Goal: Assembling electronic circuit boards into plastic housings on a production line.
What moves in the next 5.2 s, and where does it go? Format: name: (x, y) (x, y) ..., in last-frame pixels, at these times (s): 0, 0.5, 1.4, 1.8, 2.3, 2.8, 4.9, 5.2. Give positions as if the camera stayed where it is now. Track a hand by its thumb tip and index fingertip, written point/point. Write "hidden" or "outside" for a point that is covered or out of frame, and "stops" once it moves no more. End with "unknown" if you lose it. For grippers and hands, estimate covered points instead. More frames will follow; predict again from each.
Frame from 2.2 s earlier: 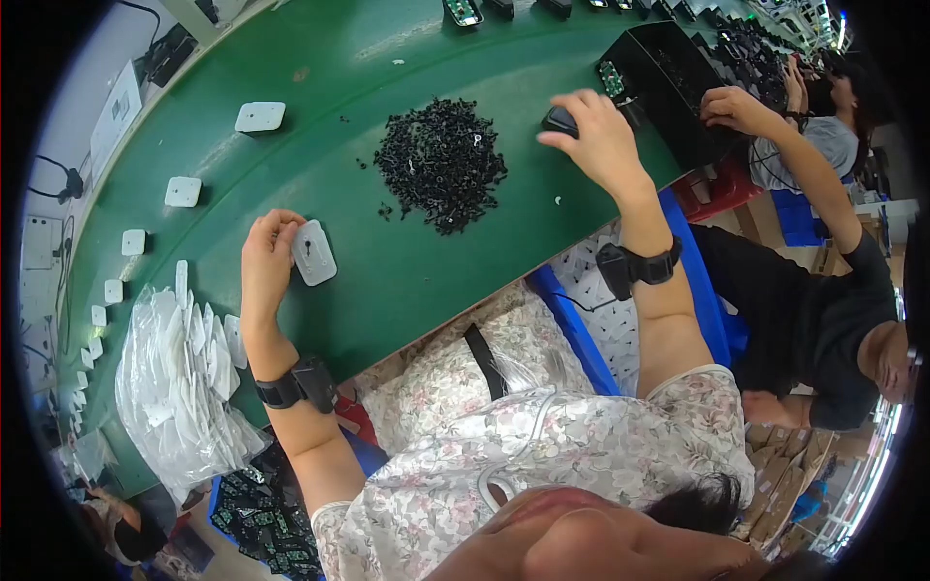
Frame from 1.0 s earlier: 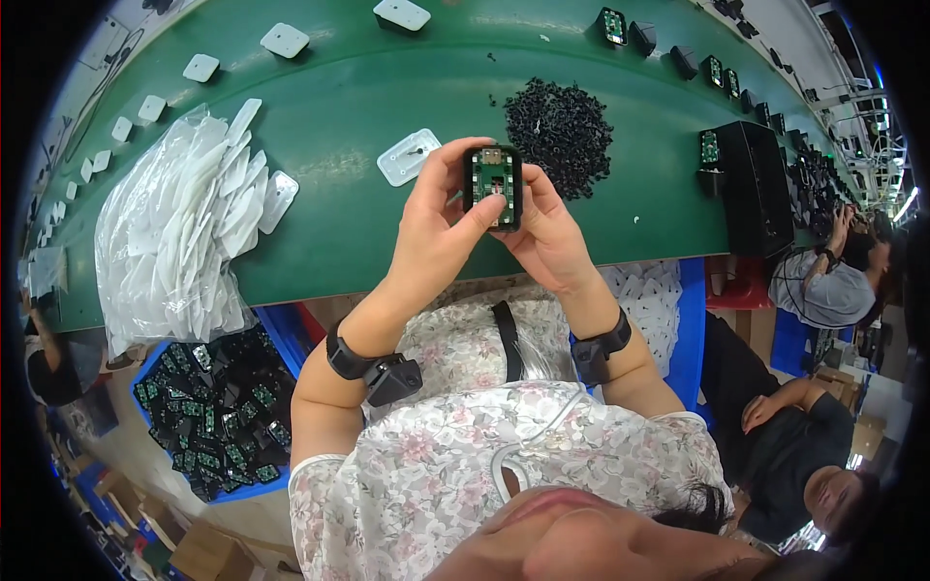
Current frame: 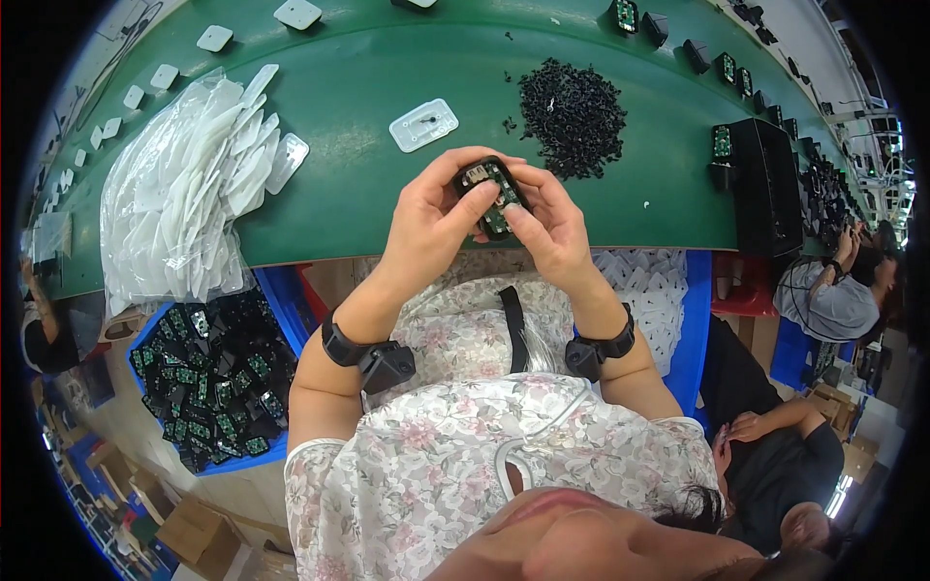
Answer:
black housing with circuit board: (490, 196) (497, 122) (436, 137) (435, 142) (443, 139) (435, 108) (456, 1) (456, 1)
translucent white plastic cover: (423, 125) (423, 125) hidden hidden hidden (434, 125) outside outside
left hand: (488, 184)/(497, 158) (436, 117)/(422, 78) (374, 161)/(412, 119) (369, 172)/(408, 129) (400, 176)/(413, 133) (415, 127)/(404, 113) (397, 73)/(408, 40) (423, 66)/(430, 44)
right hand: (510, 206)/(498, 166) (535, 124)/(499, 109) (449, 140)/(424, 119) (458, 147)/(425, 129) (462, 144)/(426, 130) (449, 124)/(435, 85) (505, 81)/(510, 72) (495, 84)/(491, 70)

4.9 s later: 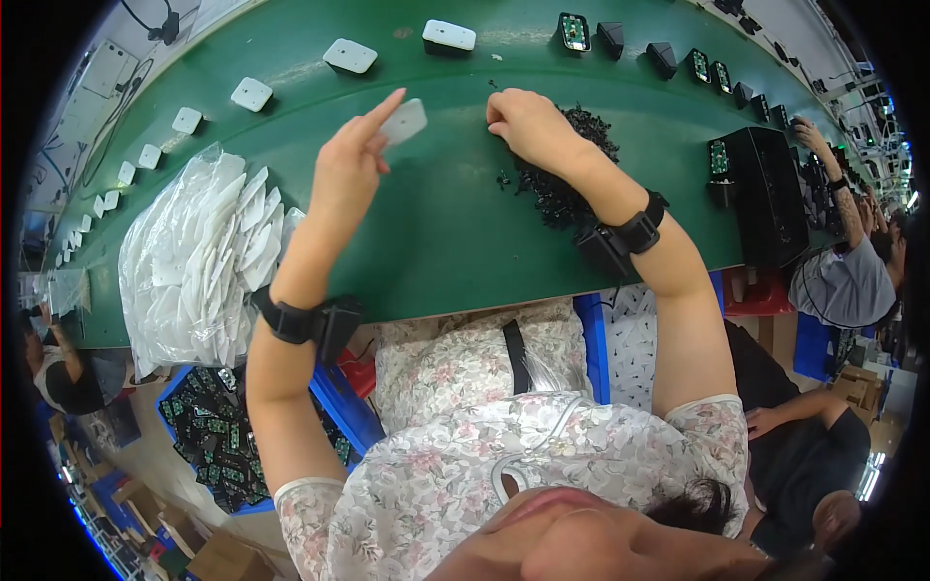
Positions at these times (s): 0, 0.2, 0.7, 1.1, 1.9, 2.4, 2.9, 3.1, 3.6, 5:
translucent white plastic cover: (401, 123) (418, 122) (450, 137) (464, 160) (463, 146) (442, 152) (455, 143) (450, 136) (445, 142) (370, 198)
black housing with circuit board: (574, 32) (574, 32) (574, 32) (574, 32) (574, 32) (574, 32) (574, 32) (574, 32) (574, 32) (479, 35)
small black plastic button: hidden hidden (463, 134) (458, 152) (475, 138) (452, 143) (447, 149) hidden hidden hidden
left hand: (382, 137)/(388, 102) (407, 127)/(411, 102) (445, 148)/(447, 130) (450, 166)/(459, 141) (453, 155)/(458, 153) (442, 156)/(443, 144) (454, 155)/(454, 139) (442, 161)/(443, 149) (429, 152)/(438, 145) (379, 218)/(357, 176)
right hand: (492, 126)/(496, 115) (482, 129)/(477, 115) (475, 126)/(474, 122) (471, 152)/(474, 143) (485, 137)/(491, 132) (463, 155)/(472, 144) (462, 152)/(468, 148) (453, 149)/(459, 149) (449, 159)/(471, 135) (442, 56)/(453, 42)

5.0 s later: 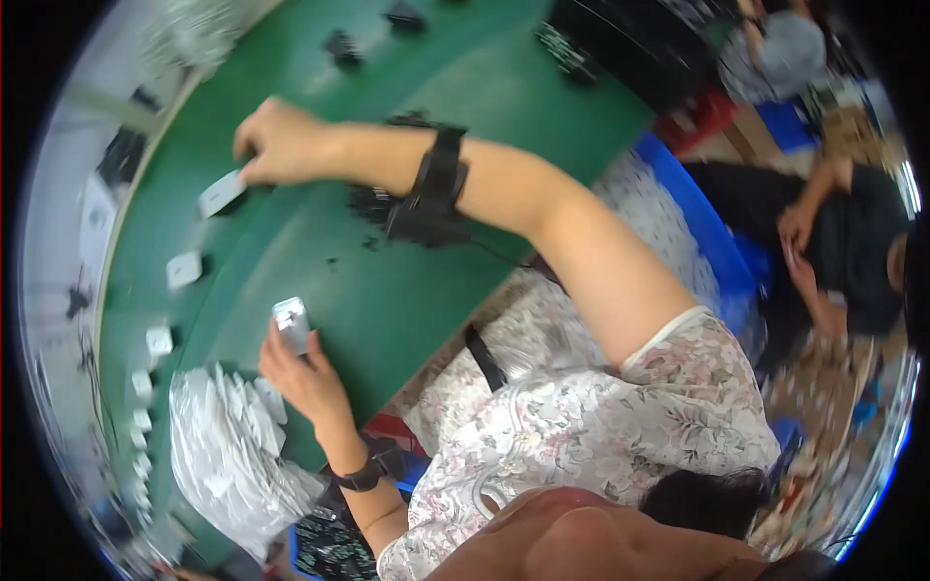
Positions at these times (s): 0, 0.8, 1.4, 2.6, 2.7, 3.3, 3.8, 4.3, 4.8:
translucent white plastic cover: (292, 324) (343, 335) hidden (323, 326) (326, 321) (249, 163) (277, 104) (228, 175) (228, 175)
black housing with circuit board: (250, 151) (360, 291) (349, 331) (308, 315) (310, 310) (241, 170) (278, 121) (233, 186) (233, 186)
translucent white plastic cover: hidden hidden hidden hidden hidden hidden hidden (233, 332) (306, 311)
left hand: (310, 332)/(270, 318) (342, 353)/(323, 329) (336, 353)/(327, 319) (346, 306)/(343, 294) (350, 304)/(348, 291) (314, 339)/(284, 330) (221, 378)/(206, 366) (236, 351)/(231, 332) (304, 315)/(270, 300)
right hand: (248, 183)/(251, 159) (369, 300)/(354, 277) (371, 308)/(343, 302) (344, 290)/(319, 261) (344, 291)/(319, 258) (260, 126)/(253, 114) (280, 68)/(280, 63) (381, 194)/(371, 171) (358, 173)/(362, 167)

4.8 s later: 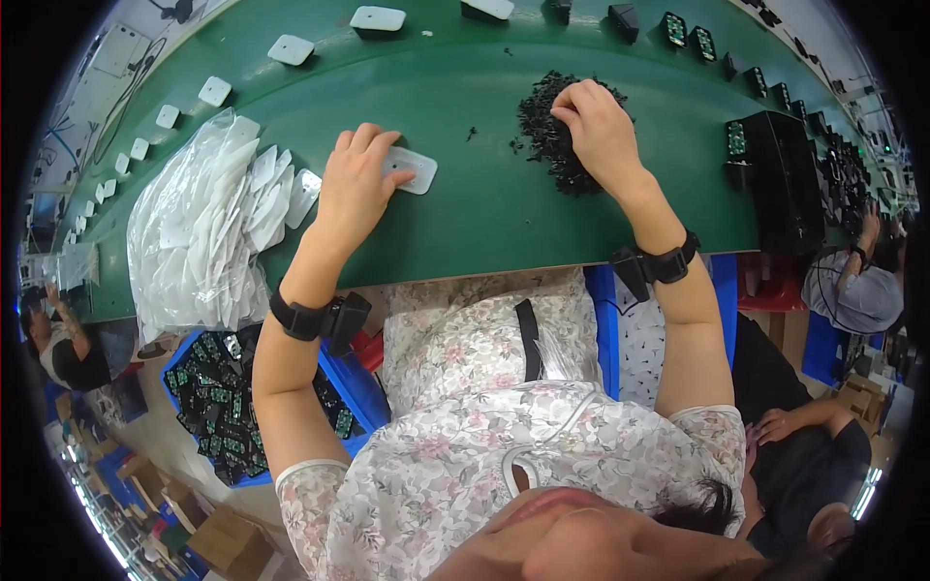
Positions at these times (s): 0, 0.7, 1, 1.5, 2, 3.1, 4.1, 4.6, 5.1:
black housing with circuit board: (559, 10) (559, 10) (559, 10) (559, 10) (559, 10) (559, 10) (451, 107) (428, 183) (424, 184)
translucent white plastic cover: (408, 170) (472, 104) (469, 95) (464, 90) (475, 91) (498, 112) (434, 176) hidden hidden
small black plastic button: hidden (480, 116) (481, 129) (481, 126) (483, 127) (452, 124) hidden hidden hidden
left hand: (402, 171)/(388, 131) (461, 131)/(482, 105) (470, 137)/(480, 123) (474, 133)/(477, 118) (481, 138)/(480, 128) (423, 117)/(437, 115) (405, 209)/(409, 171) (395, 208)/(409, 163) (416, 221)/(423, 176)
right hand: (559, 109)/(565, 108) (492, 114)/(491, 93) (493, 129)/(494, 108) (501, 132)/(504, 122) (495, 128)/(508, 132) (473, 127)/(491, 112) (460, 131)/(462, 95) (458, 190)/(437, 164) (462, 185)/(437, 166)

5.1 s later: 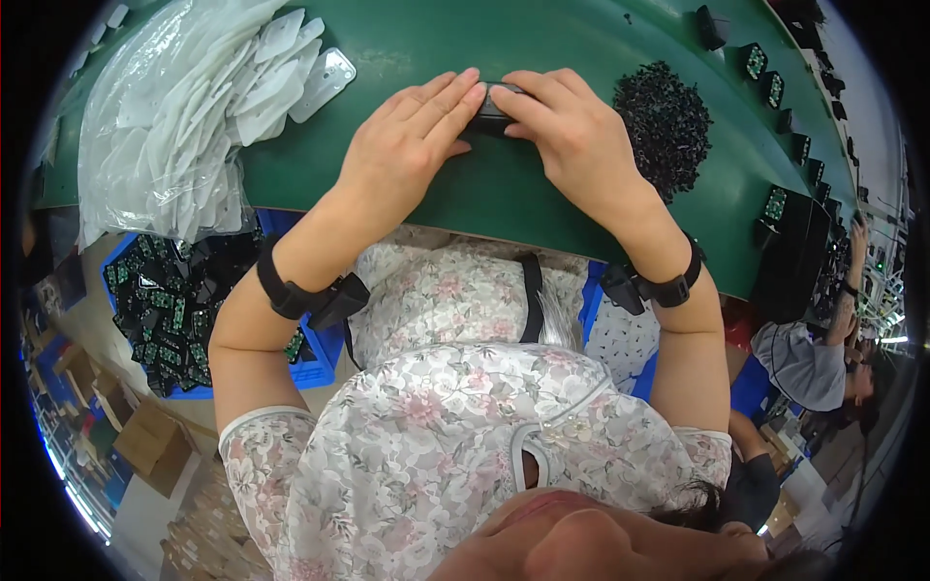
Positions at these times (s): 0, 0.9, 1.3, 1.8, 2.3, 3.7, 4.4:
black housing with circuit board: (497, 105) (552, 0) outside outside outside stops
translucent white plastic cover: hidden (560, 14) outside outside outside stops
translucent white plastic cover: hidden hidden hidden (313, 40) (359, 8) (585, 50) (562, 39)
left hand: (451, 136)/(483, 90) (477, 65)/(474, 40) (301, 48)/(285, 33) (308, 65)/(318, 24) (352, 32)/outside (575, 66)/(582, 56) (551, 40)/(558, 31)
right hand: (522, 116)/(506, 86) (601, 11)/outside outside outside (564, 98)/(561, 83) (605, 60)/(604, 55) (613, 73)/(622, 72)

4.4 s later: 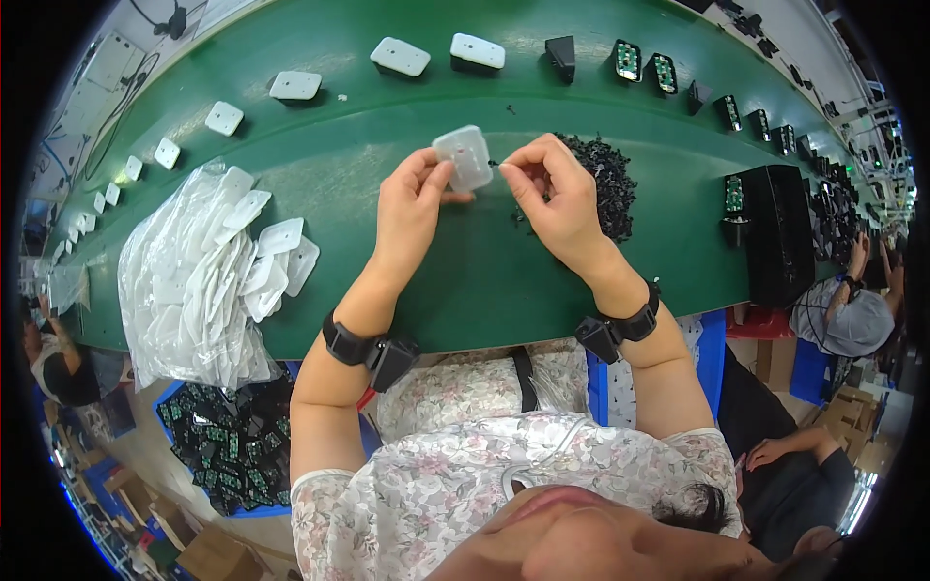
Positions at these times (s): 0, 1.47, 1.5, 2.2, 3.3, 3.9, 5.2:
black housing with circuit board: (561, 57) (561, 57) (561, 57) (546, 65) (421, 234) (435, 211) (523, 58)
translucent white plastic cover: (462, 158) (498, 194) (500, 194) (428, 199) hidden hidden (528, 43)
left hand: (453, 164)/(458, 151) (479, 187)/(490, 191) (480, 186)/(492, 191) (424, 169)/(409, 160) (386, 249)/(413, 205) (419, 232)/(416, 188) (251, 210)/(259, 172)
right hand: (508, 171)/(513, 166) (495, 195)/(506, 182) (496, 195)/(508, 183) (562, 66)/(538, 42) (460, 236)/(431, 208) (462, 202)/(446, 167) (519, 34)/(518, 33)

